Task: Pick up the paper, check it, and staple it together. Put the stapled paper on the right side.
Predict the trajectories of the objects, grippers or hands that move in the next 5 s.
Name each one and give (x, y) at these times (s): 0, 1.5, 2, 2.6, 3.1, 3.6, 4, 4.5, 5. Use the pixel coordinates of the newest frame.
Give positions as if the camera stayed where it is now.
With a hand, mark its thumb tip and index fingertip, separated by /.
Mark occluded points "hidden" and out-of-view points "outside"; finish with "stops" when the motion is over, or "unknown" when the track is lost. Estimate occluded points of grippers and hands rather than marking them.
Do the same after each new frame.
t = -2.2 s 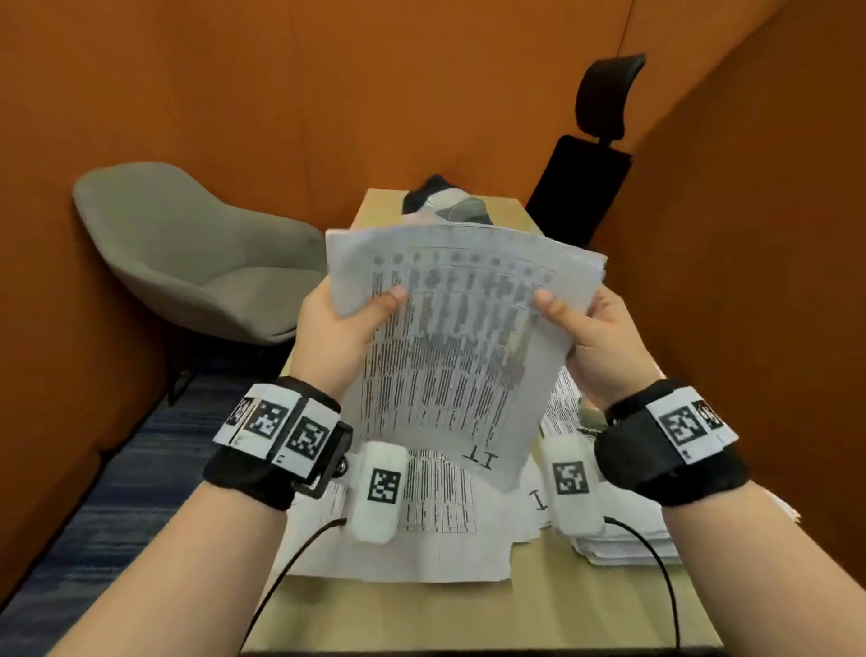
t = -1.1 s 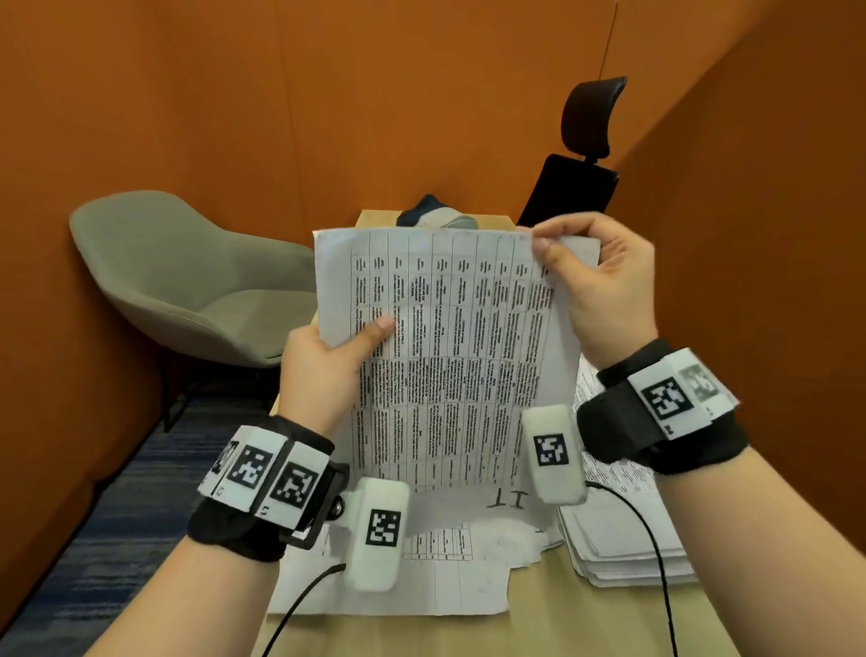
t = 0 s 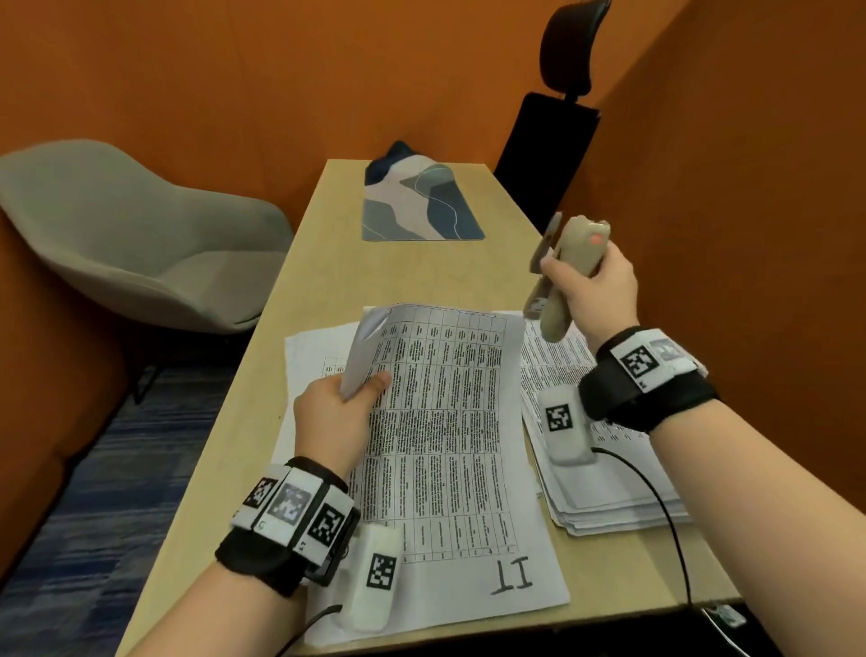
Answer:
beige stapler: (568, 275) (560, 374) (560, 374) (560, 374) (562, 349) (535, 268) (552, 256) (543, 340) (551, 359)
printed sheets marked IT: (444, 454) (435, 453) (439, 453) (440, 454) (435, 455) (444, 457) (449, 457) (409, 410) (430, 351)
left hand: (384, 367)/(369, 403) (370, 373)/(369, 380) (371, 374)/(372, 377) (381, 387)/(377, 380) (378, 387)/(370, 380) (389, 387)/(380, 393) (401, 391)/(386, 399) (352, 337)/(345, 327) (359, 287)/(356, 277)
right hand: (544, 258)/(562, 249) (504, 326)/(507, 312) (508, 313)/(516, 316) (510, 307)/(504, 299) (558, 362)/(580, 352) (498, 256)/(522, 249) (529, 235)/(528, 260) (512, 297)/(505, 323) (503, 325)/(502, 346)

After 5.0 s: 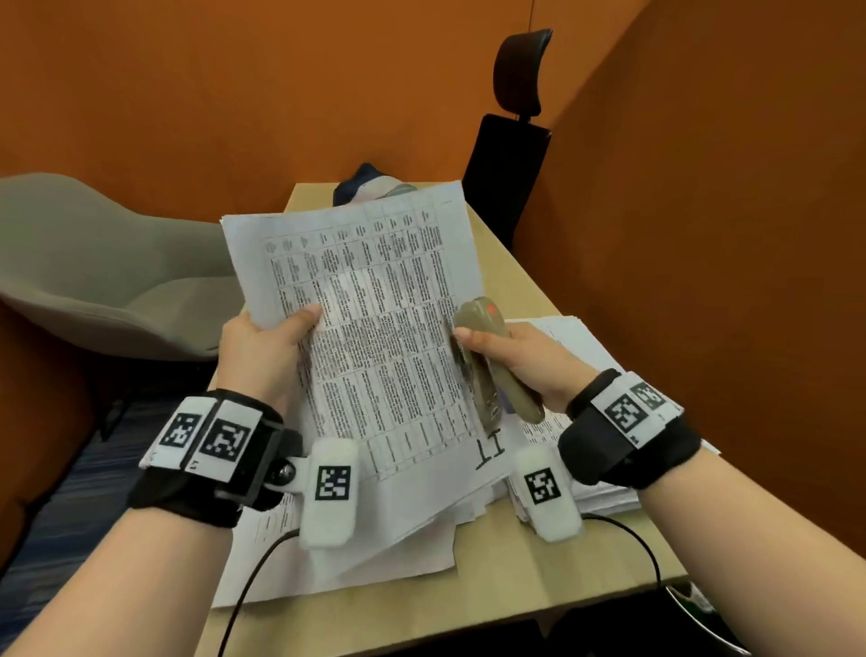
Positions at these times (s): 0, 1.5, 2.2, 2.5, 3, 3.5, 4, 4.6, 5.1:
beige stapler: (492, 359) (538, 364) (538, 364) (538, 364) (515, 345) (498, 330) (484, 319) (353, 421) (338, 431)
printed sheets marked IT: (379, 359) (565, 384) stops
printed table sheets: (372, 566) (356, 449) (338, 422) (324, 412) (325, 457) (437, 464) (452, 478) (399, 501) (401, 509)
left hand: (315, 304)/(312, 294) (306, 394)/(279, 396) (279, 365)/(275, 360) (269, 352)/(205, 319) (282, 300)/(268, 304) (309, 369)/(295, 366) (336, 426)/(334, 426) (334, 427)/(339, 427) (345, 439)/(346, 436)
right hand: (452, 331)/(455, 352) (378, 409)/(408, 394) (392, 344)/(424, 325) (402, 314)/(398, 289) (378, 314)/(370, 289) (511, 362)/(548, 364) (501, 326)/(507, 313) (351, 442)/(375, 409) (328, 444)/(365, 418)

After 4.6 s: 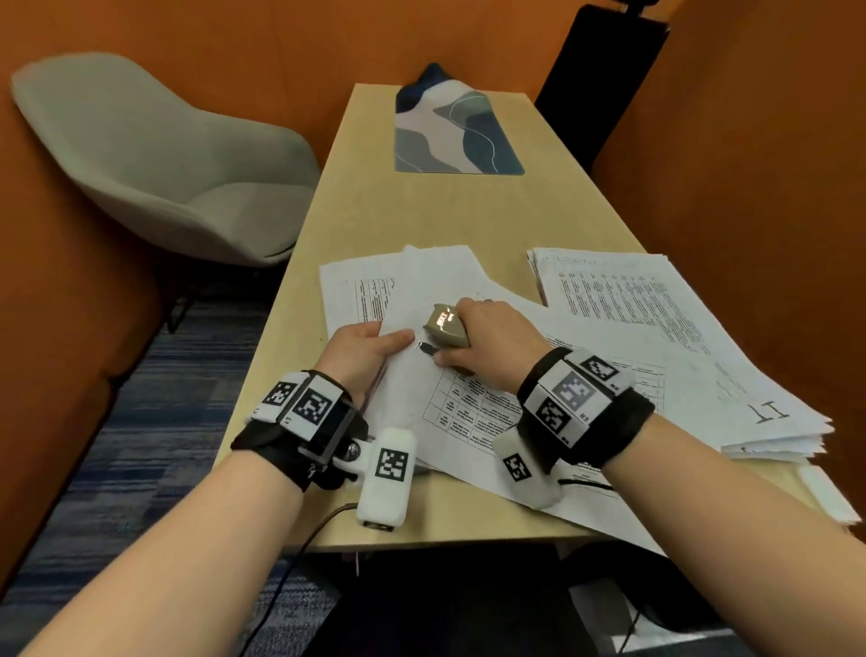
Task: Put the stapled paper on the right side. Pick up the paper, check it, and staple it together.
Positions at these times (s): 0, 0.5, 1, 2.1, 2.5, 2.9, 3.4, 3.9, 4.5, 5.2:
beige stapler: (448, 329) (441, 336) (447, 340) hidden hidden hidden (600, 284) (622, 275) stops
printed table sheets: (494, 413) (499, 418) (506, 421) hidden hidden hidden (544, 418) (528, 417) (516, 401) (495, 167)
left hand: (414, 336)/(417, 337) (426, 349)/(426, 347) (428, 356)/(430, 354) unknown

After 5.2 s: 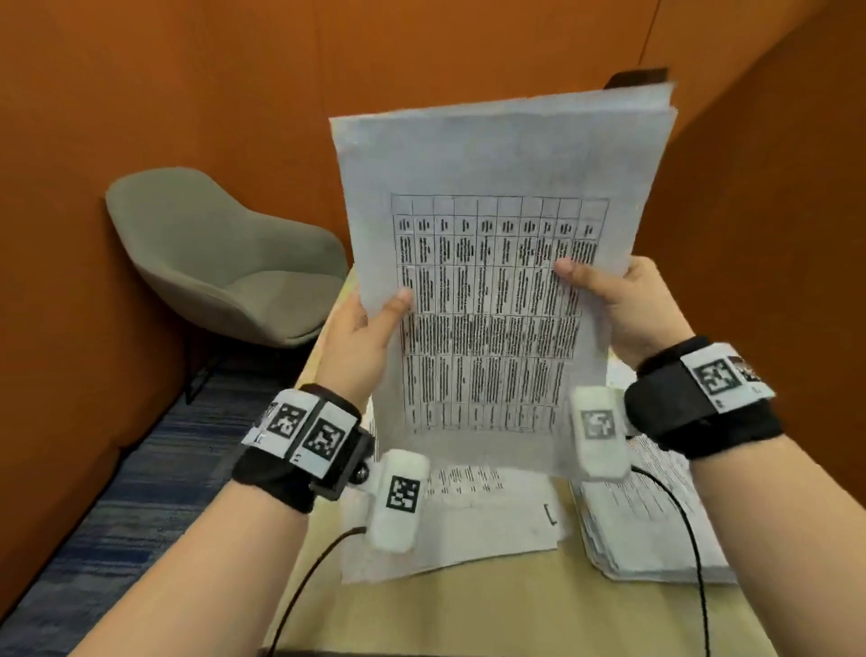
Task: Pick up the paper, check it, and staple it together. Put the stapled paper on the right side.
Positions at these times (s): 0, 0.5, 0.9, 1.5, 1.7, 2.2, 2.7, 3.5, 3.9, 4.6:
printed table sheets: (494, 298) (453, 319) (450, 335) (446, 343) (444, 315) (469, 345) (468, 347) (444, 363) (453, 367) (485, 482)
left hand: (400, 292)/(401, 268) (388, 282)/(381, 264) (380, 270)/(372, 250) (398, 293)/(394, 279) (378, 280)/(376, 269) (392, 304)/(377, 277) (366, 319)/(374, 322) (348, 344)/(340, 332) (343, 334)/(335, 323) (444, 341)/(442, 342)
right hand: (556, 269)/(545, 256) (521, 276)/(553, 174) (535, 220)/(558, 202) (542, 224)/(551, 208) (518, 289)/(529, 248) (521, 314)/(520, 307) (566, 310)/(593, 306) (537, 347)/(541, 327) (567, 320)/(575, 304) (508, 406)/(494, 391)

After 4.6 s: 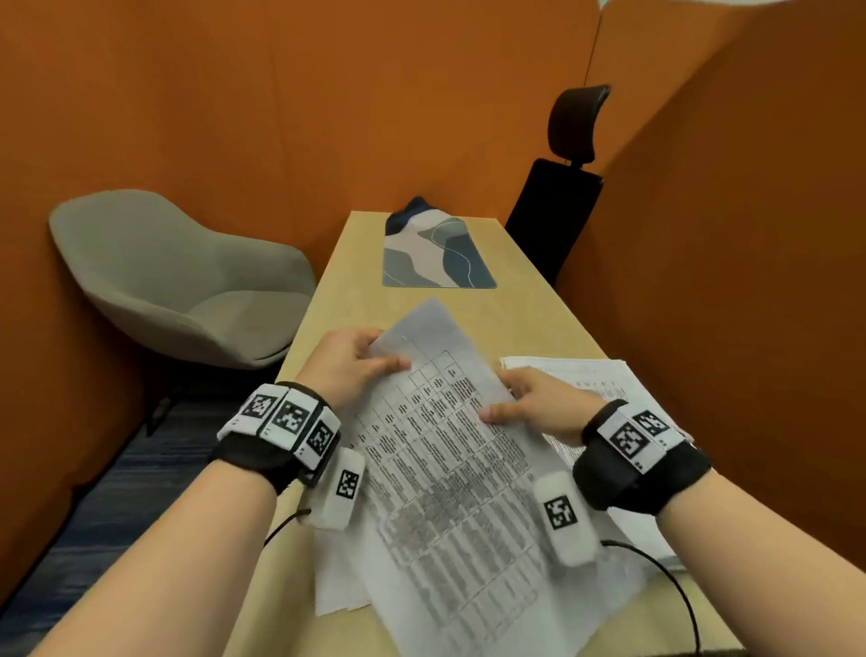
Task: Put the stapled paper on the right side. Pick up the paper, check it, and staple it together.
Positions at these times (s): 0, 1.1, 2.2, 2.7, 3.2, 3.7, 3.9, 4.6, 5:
beige stapler: hidden (502, 337) (512, 439) (643, 365) (609, 389) (602, 417) (599, 429) stops
printed table sheets: (453, 494) (474, 530) (459, 505) (566, 433) (610, 468) (616, 446) stops
printed table sheets: (341, 576) (341, 576) (341, 576) (341, 576) (341, 576) (420, 447) (423, 447) (389, 411) (396, 424)
loose printed sheets: hidden hidden hidden hidden hidden (532, 527) (529, 523) (514, 505) (561, 507)
left hand: (411, 356)/(409, 357) (469, 387)/(451, 402) (437, 342)/(433, 351) (496, 426)/(465, 390) (532, 442)/(512, 419) (360, 408)/(349, 409) (369, 409)/(347, 410) (318, 369)/(304, 351) (351, 303)/(330, 255)
right hand: (477, 416)/(463, 402) (473, 353)/(489, 332) (467, 443)/(481, 446) (606, 344)/(610, 358) (587, 402)/(612, 404) (441, 398)/(461, 395) (433, 419)/(464, 409) (454, 340)/(442, 324) (447, 323)/(438, 312)

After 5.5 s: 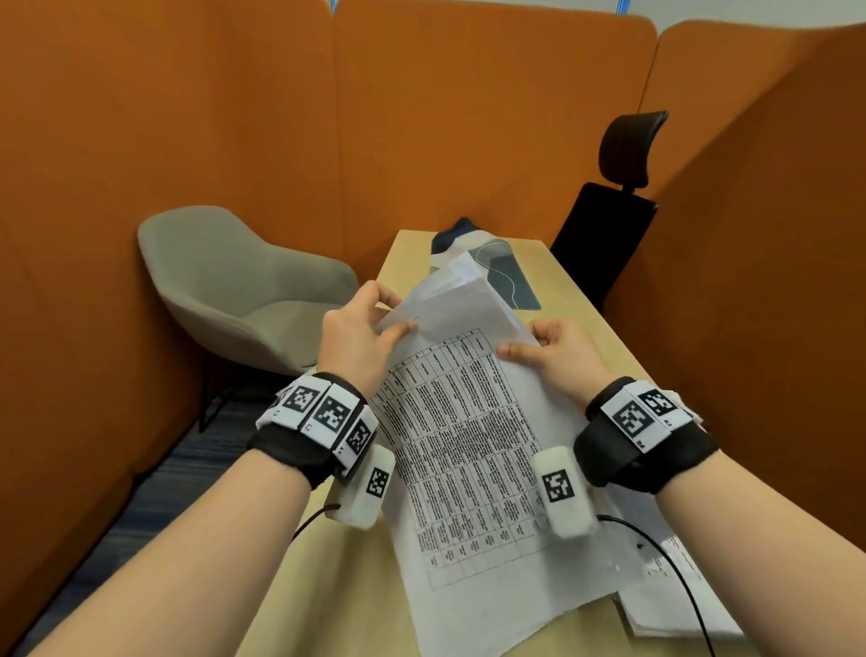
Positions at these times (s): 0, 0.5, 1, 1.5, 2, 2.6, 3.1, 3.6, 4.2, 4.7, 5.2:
beige stapler: (650, 461) (650, 461) (634, 452) (620, 444) (510, 419) (482, 473) (468, 502) (490, 507) (831, 573) hidden hidden
printed table sheets: (467, 447) (441, 462) (447, 421) (541, 538) (542, 533) (509, 587) (526, 629) (533, 632) (580, 611) hidden hidden
loose printed sheets: (625, 555) (570, 560) (419, 432) stops
left hand: (416, 320)/(400, 315) (414, 345)/(407, 350) (376, 285)/(373, 289) (434, 432)/(432, 438) (446, 438)/(451, 440) (453, 476)/(471, 487) (439, 496)/(443, 511) (455, 511)/(457, 511) (428, 499)/(434, 483) unknown
right hand: (490, 350)/(503, 354) (497, 378)/(485, 388) (507, 441)/(510, 420) (617, 451)/(626, 442) (488, 444)/(511, 432) (456, 485)/(490, 468) (430, 512)/(477, 500) (446, 509)/(475, 525) (759, 521)/(788, 562) unknown

